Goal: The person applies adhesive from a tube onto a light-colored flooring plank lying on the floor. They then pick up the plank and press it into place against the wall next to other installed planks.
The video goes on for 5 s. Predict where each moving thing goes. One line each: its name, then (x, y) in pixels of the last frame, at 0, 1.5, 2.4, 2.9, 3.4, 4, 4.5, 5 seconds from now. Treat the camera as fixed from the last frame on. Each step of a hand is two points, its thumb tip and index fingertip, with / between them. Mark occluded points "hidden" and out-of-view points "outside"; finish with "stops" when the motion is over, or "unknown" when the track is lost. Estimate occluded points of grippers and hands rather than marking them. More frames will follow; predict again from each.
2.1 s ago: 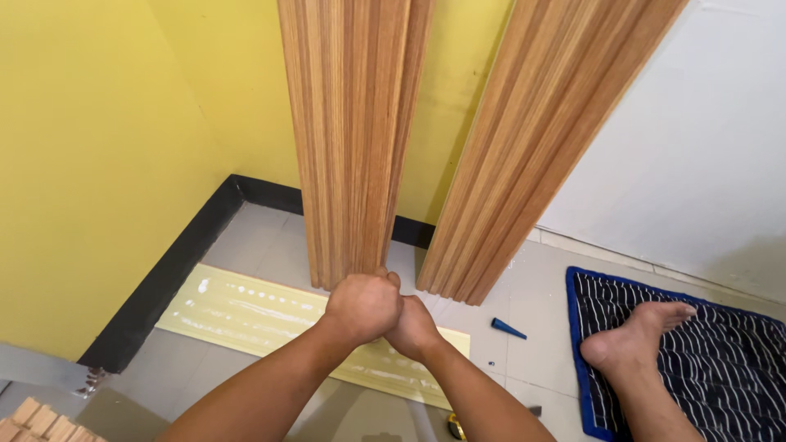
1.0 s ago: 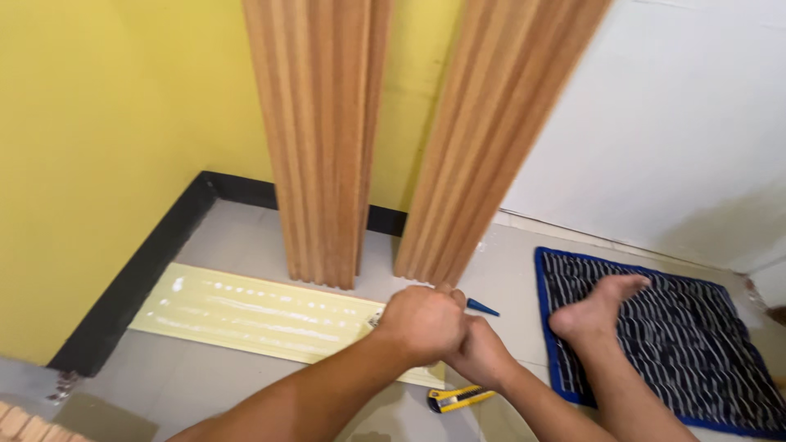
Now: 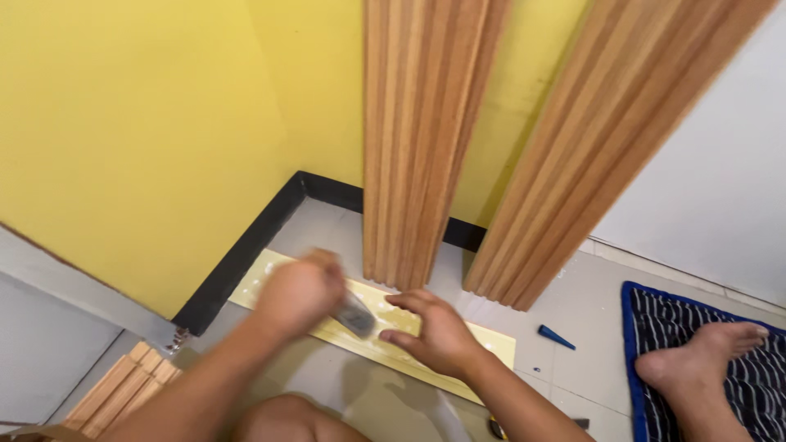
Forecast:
white adhesive tube: (349, 309) (383, 303) (377, 261) (375, 268) (360, 275) (373, 266) (367, 264) (359, 293)
left hand: (340, 275)/(333, 277) (410, 264)/(383, 256) (389, 253)/(363, 240) (391, 261)/(366, 251) (376, 252)/(366, 259) (384, 245)/(377, 252) (377, 244)/(371, 252) (357, 232)/(356, 240)
right hand: (390, 335)/(395, 305) (365, 303)/(368, 286) (359, 283)/(376, 270) (362, 284)/(376, 278) (353, 308)/(358, 296) (365, 296)/(369, 289) (361, 298)/(368, 290) (344, 289)/(350, 281)

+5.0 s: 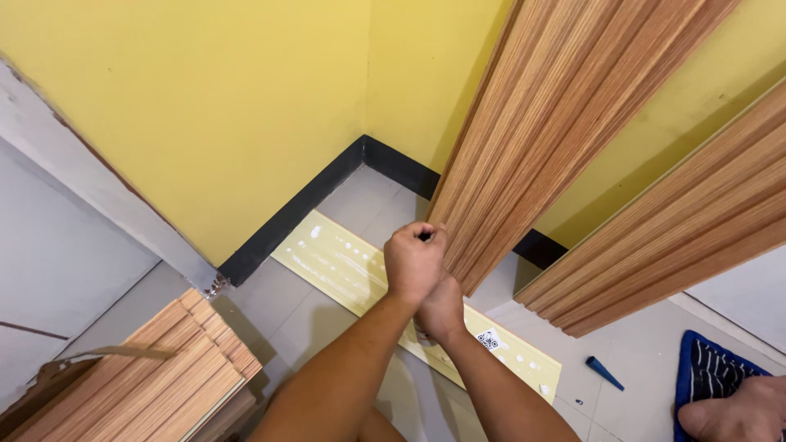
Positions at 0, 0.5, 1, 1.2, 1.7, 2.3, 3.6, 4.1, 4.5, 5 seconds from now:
white adhesive tube: (424, 289) (427, 282) (417, 294) (416, 286) (406, 273) (379, 238) (345, 217) (360, 229) (530, 324) (659, 392)
left hand: (440, 225)/(433, 233) (439, 222)/(433, 228) (423, 236)/(415, 240) (418, 234)/(411, 238) (410, 230)/(402, 235) (398, 230)/(390, 236) (345, 181)/(338, 191) (261, 210)/(281, 218) (404, 282)/(425, 292) (539, 369)/(557, 390)
right hand: (405, 280)/(412, 272) (407, 279)/(419, 274) (402, 308)/(410, 287) (398, 300)/(407, 285) (387, 290)/(395, 273) (375, 276)/(376, 275) (333, 247)/(342, 233) (402, 325)/(409, 309) (498, 305)/(502, 292) (652, 357)/(634, 357)

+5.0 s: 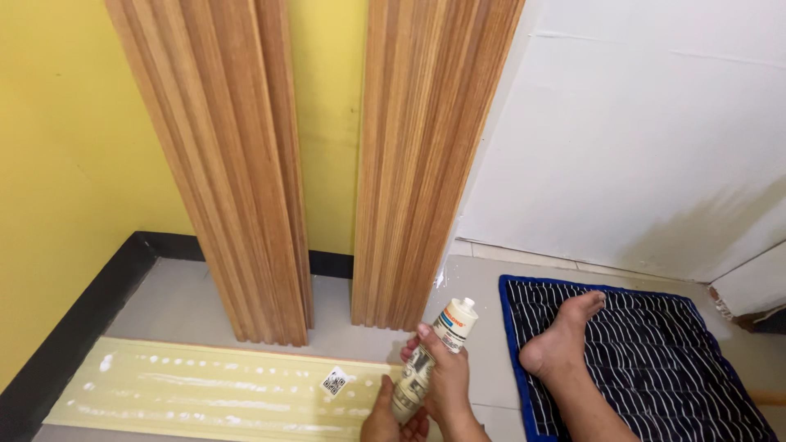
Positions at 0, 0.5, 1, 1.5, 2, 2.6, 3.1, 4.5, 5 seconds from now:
white adhesive tube: (432, 359) (457, 331) (469, 306) stops
fluted wood-look plank with cream back: (233, 390) (233, 390) (233, 390) (233, 390) (233, 390) (240, 402) (240, 398) (269, 392) (163, 382)
left hand: (383, 380)/(407, 390) (415, 367)/(425, 386) (329, 328)/(320, 333) (202, 376)/(214, 392) (166, 414)/(190, 423) (48, 434)/(64, 432) (81, 427)/(94, 422) outside outside
right hand: (425, 329)/(420, 335) (451, 301)/(451, 317) (459, 303)/(473, 310) (427, 323)/(433, 324) (408, 349)/(412, 351) (413, 357)/(414, 371) (411, 358)/(411, 372) (463, 319)/(447, 319) (339, 227)/(334, 238)

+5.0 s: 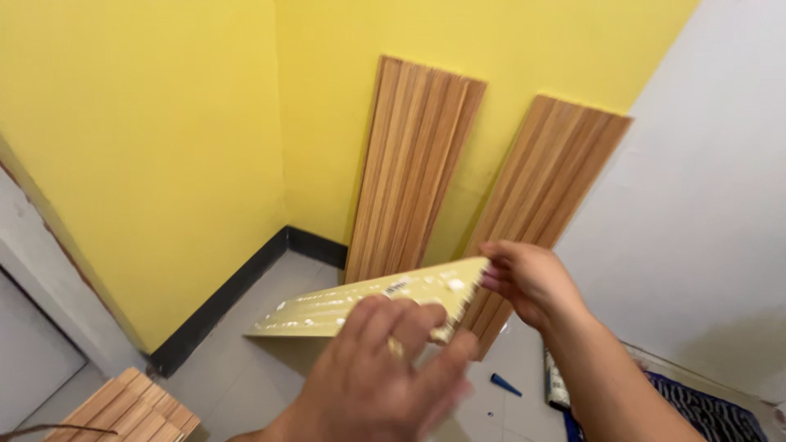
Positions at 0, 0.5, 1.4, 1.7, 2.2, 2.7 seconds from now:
fluted wood-look plank with cream back: (362, 304) (392, 214) (272, 231) (257, 216) (267, 178) (282, 133)
left hand: (460, 382)/(457, 336) (361, 262)/(351, 247) (247, 193)/(224, 183) (240, 175)/(210, 148) (260, 187)/(216, 150) (329, 222)/(278, 203)
right hand: (493, 243)/(485, 250) (449, 163)/(445, 174) (364, 192)/(376, 192) (348, 178)/(363, 178) (324, 140)/(347, 142) (311, 81)/(330, 92)

